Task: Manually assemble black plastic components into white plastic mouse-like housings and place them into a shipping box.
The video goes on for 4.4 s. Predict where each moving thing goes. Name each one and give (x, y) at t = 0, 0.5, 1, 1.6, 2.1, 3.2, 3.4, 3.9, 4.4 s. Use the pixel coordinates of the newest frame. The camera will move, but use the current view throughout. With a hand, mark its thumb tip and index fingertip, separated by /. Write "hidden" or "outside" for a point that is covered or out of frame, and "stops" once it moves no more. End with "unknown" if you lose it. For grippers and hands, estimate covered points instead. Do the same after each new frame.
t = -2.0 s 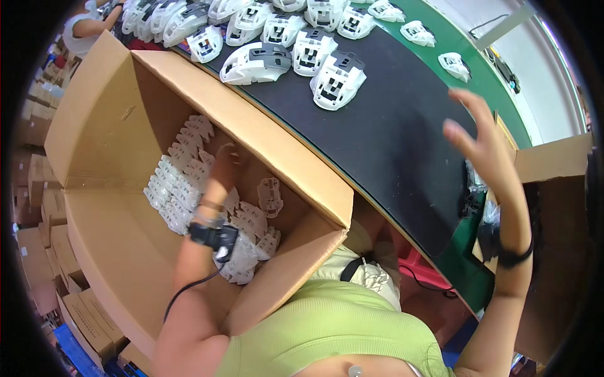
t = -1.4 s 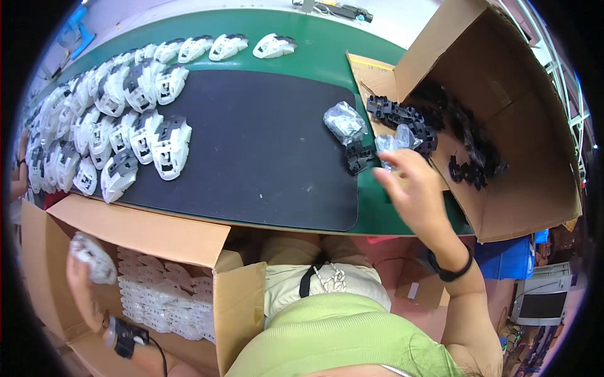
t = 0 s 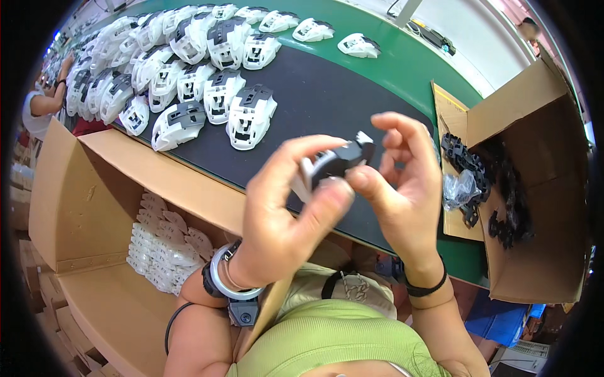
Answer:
white mouse housing: (326, 168) (342, 168) (386, 63) (368, 56) stops
black plastic cover: (340, 162) (333, 172) (355, 107) (374, 48) stops
white mouse housing: hidden hidden hidden hidden (99, 262) (366, 223) (362, 205) (340, 203) (339, 198)
black plastic cover: hidden hidden hidden hidden (467, 213) (383, 220) (372, 208) (363, 205) (360, 202)
left hand: (348, 197)/(331, 142) (367, 215)/(337, 137) (196, 170)/(130, 120) (233, 228)/(230, 221) (98, 212)/(96, 188) (369, 259)/(389, 182) (369, 234)/(380, 173) (356, 221)/(361, 166) (358, 232)/(355, 168)
right hand: (340, 177)/(377, 128) (325, 201)/(354, 148) (377, 46)/(392, 57) (379, 240)/(386, 214) (465, 214)/(475, 212) (391, 226)/(415, 160) (380, 217)/(402, 150) (371, 207)/(393, 162) (369, 213)/(391, 183)

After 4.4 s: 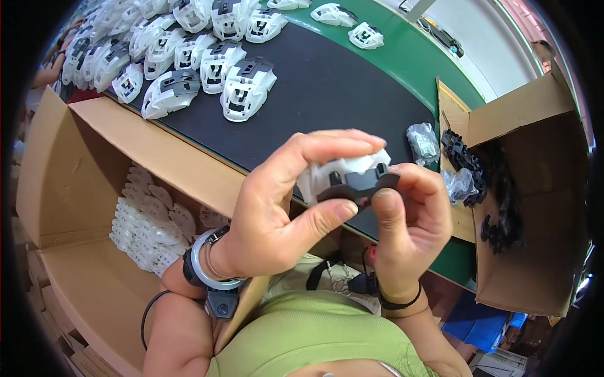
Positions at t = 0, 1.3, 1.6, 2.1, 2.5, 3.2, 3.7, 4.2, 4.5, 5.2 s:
white mouse housing: (340, 175) (362, 194) (364, 196) (358, 183) (356, 167) (388, 50) (375, 36) stops
black plastic cover: (359, 186) (363, 220) (366, 217) (363, 196) (353, 177) (379, 66) (386, 25) stops
white mouse housing: hidden hidden hidden hidden hidden hidden hidden hidden (37, 161) (390, 145)
black plastic cover: hidden hidden hidden hidden hidden hidden hidden hidden (449, 141) (441, 168)
left hand: (356, 218)/(358, 145) (351, 243)/(345, 167) (345, 253)/(342, 181) (356, 207)/(342, 175) (363, 230)/(338, 141) (148, 174)/(142, 170) (152, 155)/(145, 146) (134, 162)/(131, 150) (44, 176)/(31, 147) (346, 159)/(358, 129)
right hand: (368, 198)/(394, 167) (356, 237)/(389, 181) (350, 250)/(384, 189) (338, 218)/(370, 175) (325, 214)/(374, 149) (384, 36)/(406, 32) (414, 226)/(434, 180) (463, 137)/(469, 142) (445, 149)/(455, 150) (445, 183)/(415, 180)

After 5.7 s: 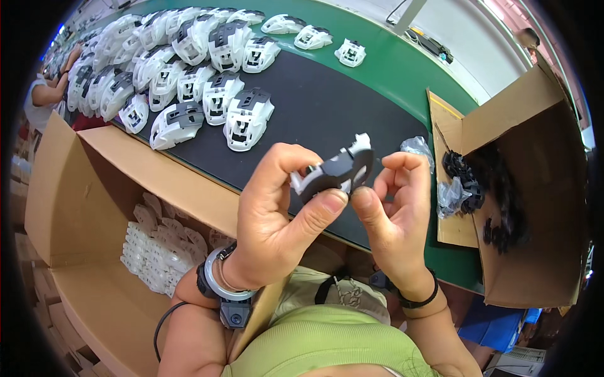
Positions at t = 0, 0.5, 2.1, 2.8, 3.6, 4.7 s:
white mouse housing: (332, 166) (335, 184) (362, 57) stops
black plastic cover: (340, 173) (333, 193) (371, 50) stops
white mouse housing: hidden hidden hidden (305, 160) (329, 167) (359, 202)
black plastic cover: hidden hidden hidden (474, 174) (353, 180) (360, 219)
left hand: (343, 202)/(328, 175) (350, 207)/(329, 163) (139, 208)/(139, 205) (288, 176)/(282, 112) (350, 202)/(339, 156) (354, 241)/(350, 195)
right hand: (355, 195)/(385, 163) (327, 228)/(352, 152) (480, 188)/(482, 178) (498, 177)/(493, 162) (363, 192)/(372, 146) (357, 241)/(378, 197)

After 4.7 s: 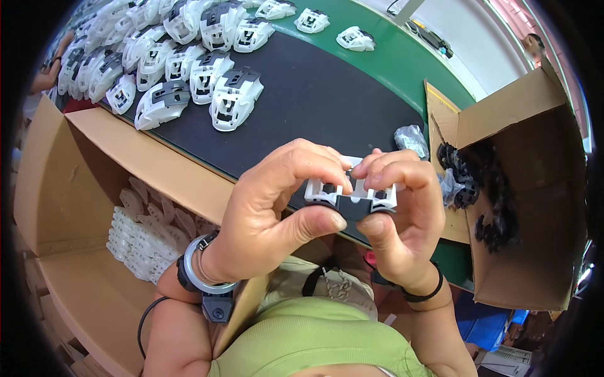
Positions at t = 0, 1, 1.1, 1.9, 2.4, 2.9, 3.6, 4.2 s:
white mouse housing: (351, 188) (386, 53) (383, 56) (353, 44) stops
black plastic cover: (352, 207) (391, 37) (388, 36) (361, 36) stops
white mouse housing: hidden hidden hidden (75, 186) (230, 127) (321, 162) (328, 160) (347, 172)
black plastic cover: hidden hidden hidden hidden (474, 197) (460, 172) (353, 174) (350, 183)
left hand: (345, 232)/(342, 180) (278, 176)/(268, 127) (106, 154)/(97, 148) (67, 185)/(71, 176) (215, 164)/(197, 82) (322, 185)/(326, 119) (356, 207)/(338, 125) (337, 195)/(346, 151)
right hand: (348, 232)/(373, 184) (382, 34)/(387, 45) (376, 43)/(398, 45) (467, 219)/(472, 209) (480, 199)/(485, 193) (467, 169)/(463, 162) (357, 161)/(378, 116) (348, 196)/(354, 153)

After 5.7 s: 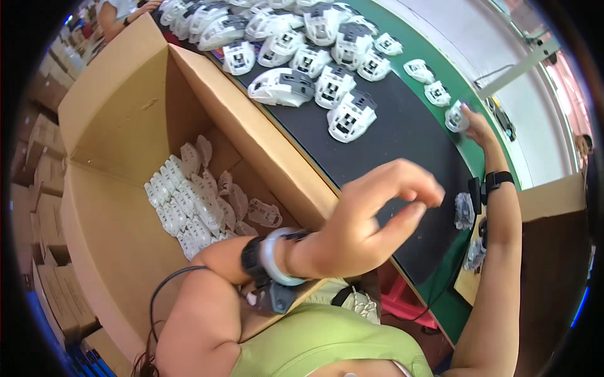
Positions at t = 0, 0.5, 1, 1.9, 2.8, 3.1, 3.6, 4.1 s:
white mouse housing: (457, 118) (447, 110) stops
white mouse housing: hidden hidden hidden (163, 81) (471, 189) (457, 202) (467, 216) (464, 208)
black plastic cover: hidden hidden hidden (498, 273) (469, 204) (455, 221) (463, 232) (464, 224)
left hand: (417, 210)/(430, 190) (210, 150)/(209, 141) (191, 148)/(191, 138) (134, 74)/(159, 59) (449, 231)/(440, 165) (428, 242)/(427, 194) (438, 240)/(441, 210) (434, 238)/(432, 202)
right hand: (461, 99)/(461, 103) (419, 253)/(429, 212) (498, 243)/(502, 230) (510, 270)/(509, 260) (448, 211)/(464, 201) (436, 234)/(443, 235) (437, 242)/(456, 213) (392, 224)/(453, 195)

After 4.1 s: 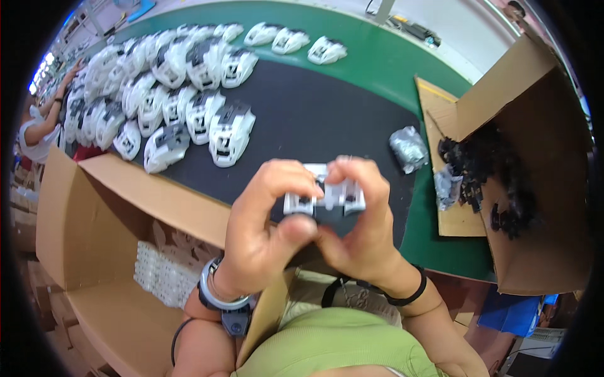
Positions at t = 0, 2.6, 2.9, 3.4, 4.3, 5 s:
white mouse housing: (324, 193) (332, 46) stops
black plastic cover: (327, 218) (341, 38) stops
white mouse housing: hidden (373, 225) (361, 196) (349, 210) (366, 65) (368, 56)
black plastic cover: hidden (391, 201) (383, 200) (348, 220) hidden (377, 46)
left hand: (323, 236)/(312, 189) (361, 224)/(346, 146) (353, 219)/(347, 153) (363, 252)/(315, 121) (345, 199)/(313, 129) (206, 218)/(196, 208)
right hand: (302, 223)/(340, 164) (372, 231)/(386, 206) (353, 239)/(389, 167) (328, 251)/(374, 153) (364, 40)/(368, 55) (378, 245)/(380, 201)

